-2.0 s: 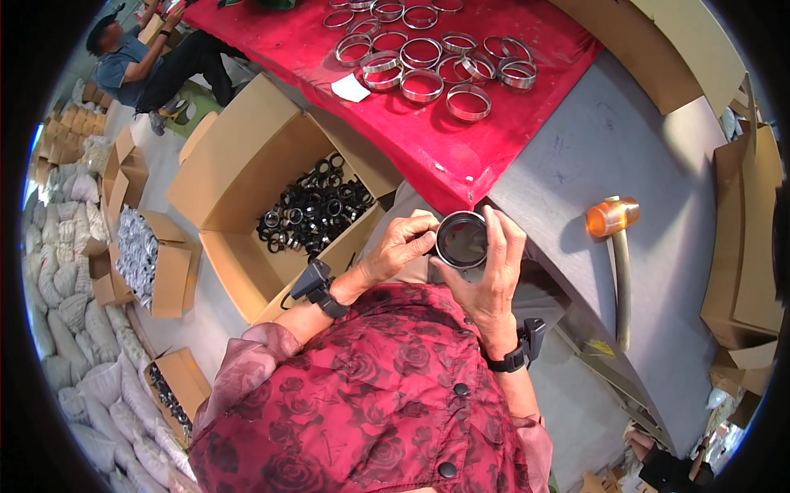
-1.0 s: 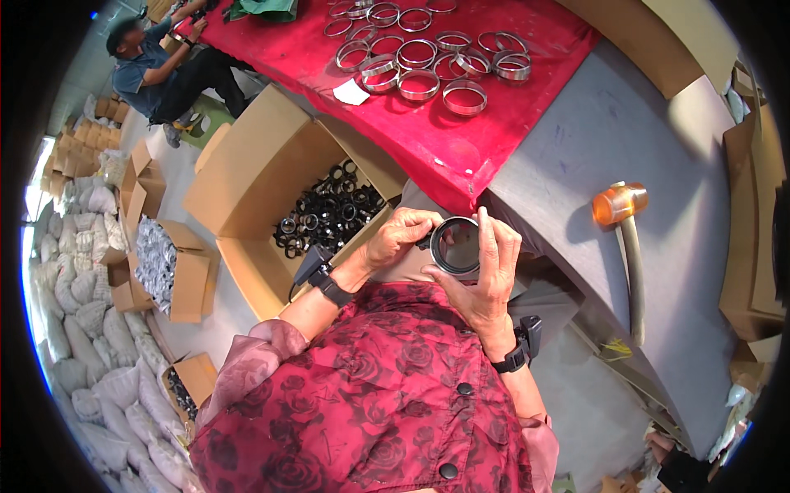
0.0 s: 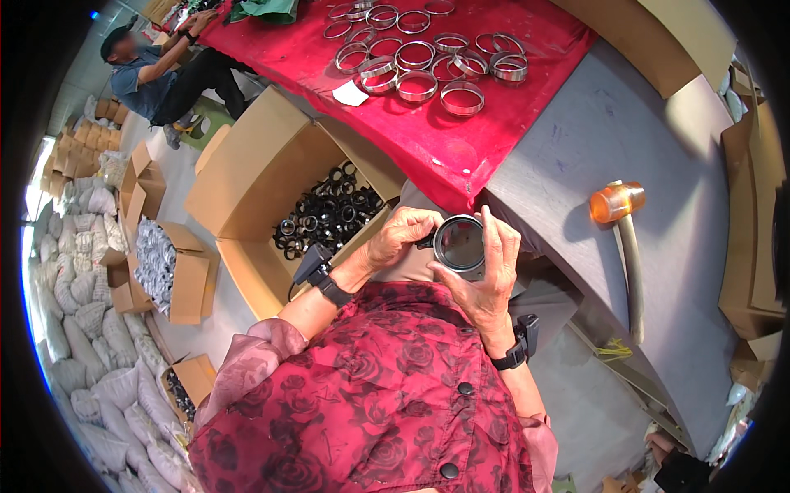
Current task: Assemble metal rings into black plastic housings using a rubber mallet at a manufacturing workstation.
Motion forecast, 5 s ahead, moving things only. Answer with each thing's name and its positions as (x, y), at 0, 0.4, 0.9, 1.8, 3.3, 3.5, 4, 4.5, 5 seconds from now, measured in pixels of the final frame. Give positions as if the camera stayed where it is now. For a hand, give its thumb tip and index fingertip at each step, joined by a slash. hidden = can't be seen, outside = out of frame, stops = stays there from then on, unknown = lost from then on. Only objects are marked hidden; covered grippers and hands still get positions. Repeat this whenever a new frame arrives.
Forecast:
black plastic housing with metal ring: (459, 243) (462, 242) (462, 240) (467, 238) (472, 173) stops
orange rubber mallet: (620, 216) (620, 216) (620, 216) (620, 216) (549, 161) (631, 130) (504, 125) (651, 229) (485, 141)
left hand: (430, 221)/(443, 241) (440, 230)/(442, 244) (443, 232)/(439, 243) (449, 234)/(441, 244) (450, 206)/(441, 193) (456, 204)/(445, 192) stops
right hand: (433, 263)/(486, 207) (435, 260)/(488, 207) (435, 260)/(491, 207) (486, 239)/(487, 216) (541, 262)/(567, 194) (558, 225)/(618, 180) (519, 235)/(533, 161) (552, 295)/(610, 261) (519, 220)/(540, 161)

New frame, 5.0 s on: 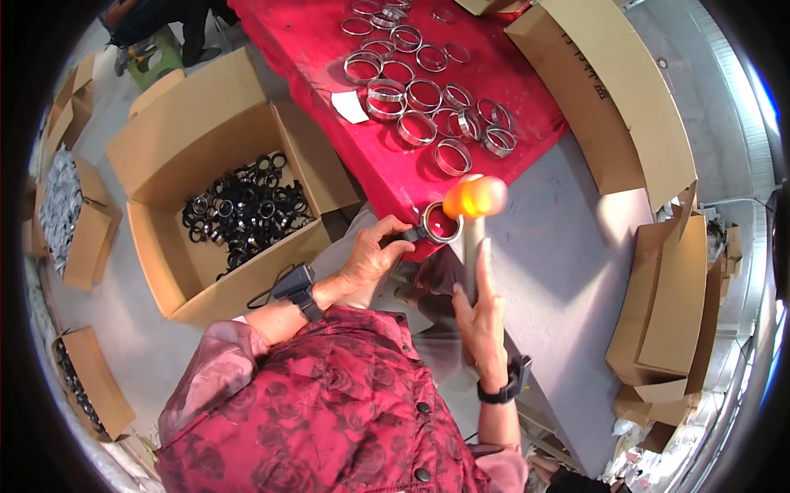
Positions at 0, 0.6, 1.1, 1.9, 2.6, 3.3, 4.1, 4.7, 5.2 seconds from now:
black plastic housing with metal ring: (438, 223) (392, 201) (405, 196) (366, 196) hidden hidden hidden hidden hidden
orange rubber mallet: (475, 210) (506, 204) (430, 174) (534, 248) (542, 264) (544, 262) (536, 295) (579, 295) (579, 295)
left hand: (413, 248)/(405, 234) (364, 225)/(363, 214) (369, 213)/(370, 207) (344, 203)/(346, 196) (353, 224)/(363, 199) (441, 219)/(447, 198) (462, 159)/(462, 130) (569, 47)/(551, 64) (653, 27)/(647, 13)
right hand: (481, 280)/(525, 248) (461, 292)/(519, 267) (420, 275)/(464, 220) (510, 299)/(536, 276) (524, 314)/(545, 296) (527, 307)/(547, 293) (528, 343)/(550, 323) (657, 217)/(658, 222) (688, 220)/(673, 207)

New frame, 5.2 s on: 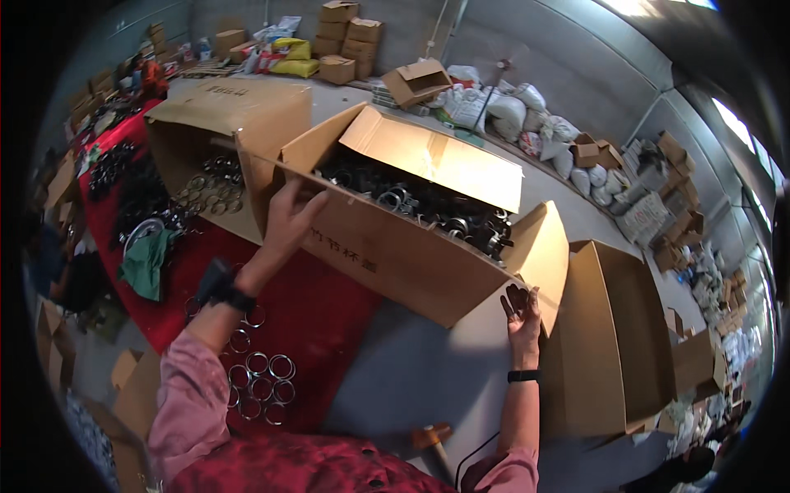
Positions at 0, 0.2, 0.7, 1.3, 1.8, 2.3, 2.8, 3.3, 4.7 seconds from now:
pile of black plastic housings: (417, 207) hidden hidden hidden hidden hidden hidden hidden (399, 191)
left hand: (324, 198)/(318, 179) (359, 171)/(349, 134) (408, 181)/(404, 151) (397, 203)/(390, 183) (398, 208)/(393, 189) (403, 211)/(396, 194) (353, 162)/(342, 138) (310, 132)/(297, 135) (267, 178)/(263, 183)
right hand: (537, 291)/(520, 284) (536, 284)/(520, 277) (536, 280)/(521, 267) (520, 256)/(512, 282) (522, 254)/(516, 255) (449, 231)/(451, 208) (515, 251)/(540, 238) (535, 262)/(521, 253) (508, 289)/(520, 282)

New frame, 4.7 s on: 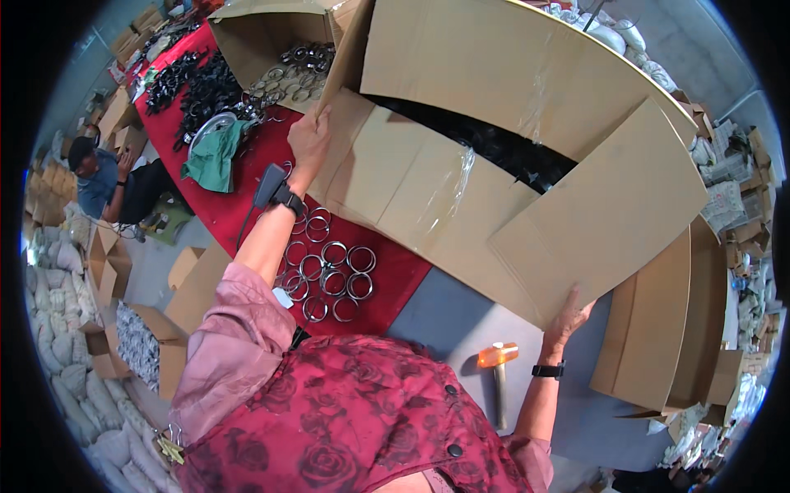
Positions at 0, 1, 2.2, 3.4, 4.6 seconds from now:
large cardboard box of black housings: (494, 173) (490, 166) (489, 133) (504, 118) (531, 150)
pile of black plastic housings: (488, 145) hidden hidden (515, 203) (487, 272)
left hand: (325, 107)/(321, 111) (320, 126)/(317, 137) (352, 119)/(353, 114) (356, 141)/(351, 135) (389, 191)/(387, 181)
right hand: (576, 284)/(591, 275) (504, 325)/(505, 317) (548, 253)/(546, 251) (560, 232)/(561, 227) (574, 259)/(582, 256)

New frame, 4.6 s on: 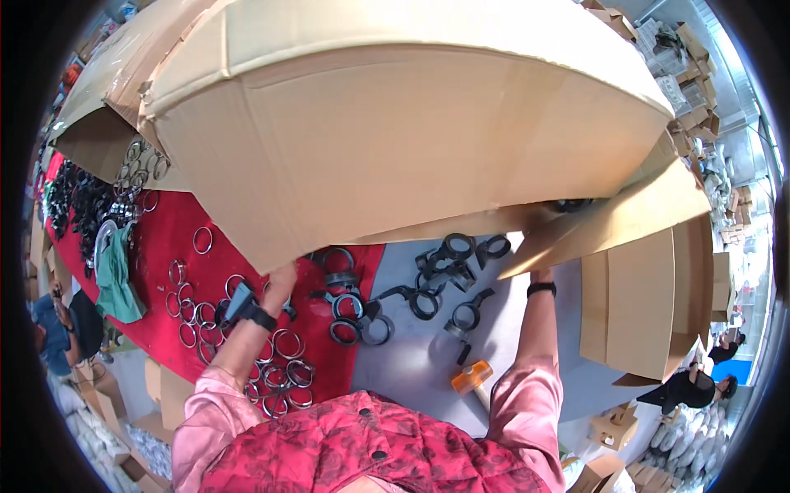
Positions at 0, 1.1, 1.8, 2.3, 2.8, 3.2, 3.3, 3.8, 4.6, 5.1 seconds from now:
large cardboard box of black housings: (407, 136) (418, 137) (446, 138) (482, 137) (482, 137) (482, 137) (482, 137) (451, 144) (436, 136) (436, 136)
pile of black plastic housings: (413, 286) (403, 282) (401, 274) (399, 273) (399, 263) (394, 266) (395, 270) (396, 293) (395, 312) (395, 307)
left hand: (265, 254)/(258, 244) (297, 222)/(291, 210) (264, 177)/(261, 165) (345, 234)/(342, 213) (419, 196)/(411, 159) (395, 177)/(396, 163) (395, 179)/(399, 165) (413, 254)/(419, 231) (374, 311)/(396, 284) (351, 288)/(339, 270)
right hand: (505, 229)/(512, 220) (521, 231)/(529, 224) (511, 291)/(508, 283) (456, 269)/(477, 240) (425, 280)/(440, 245) (431, 296)/(432, 266) (432, 303)/(429, 274) (421, 318)/(417, 294) (430, 328)/(430, 304) (434, 266)/(437, 254)

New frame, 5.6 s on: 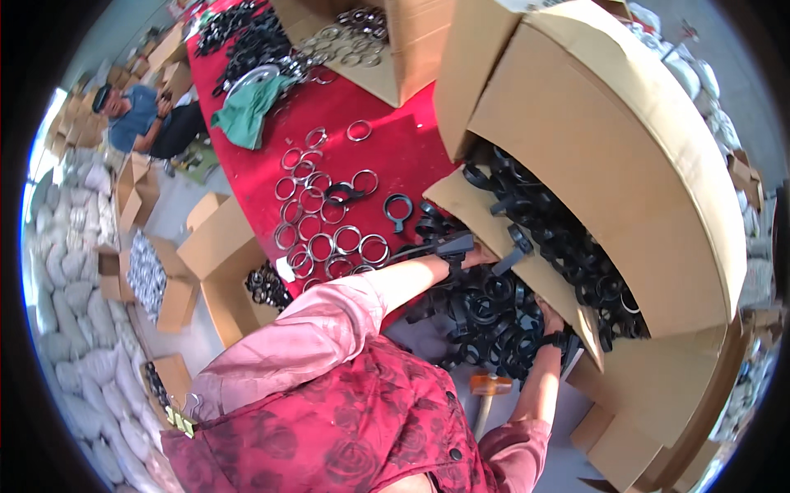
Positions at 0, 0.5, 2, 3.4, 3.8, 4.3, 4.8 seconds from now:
pile of black plastic housings: (484, 314) (462, 308) (470, 314) (468, 326) (466, 329) (463, 326) (432, 328)
left hand: (498, 247)/(504, 233) (490, 245)/(498, 235) (527, 320)/(530, 302) (607, 287)/(612, 256) (452, 363)/(490, 324) (471, 340)/(492, 323) (435, 338)/(444, 316)
right hand: (529, 297)/(541, 287) (502, 292)/(505, 284) (571, 346)/(578, 343) (575, 311)/(620, 307) (517, 383)/(551, 375) (473, 360)/(523, 334) (472, 364)/(488, 330)

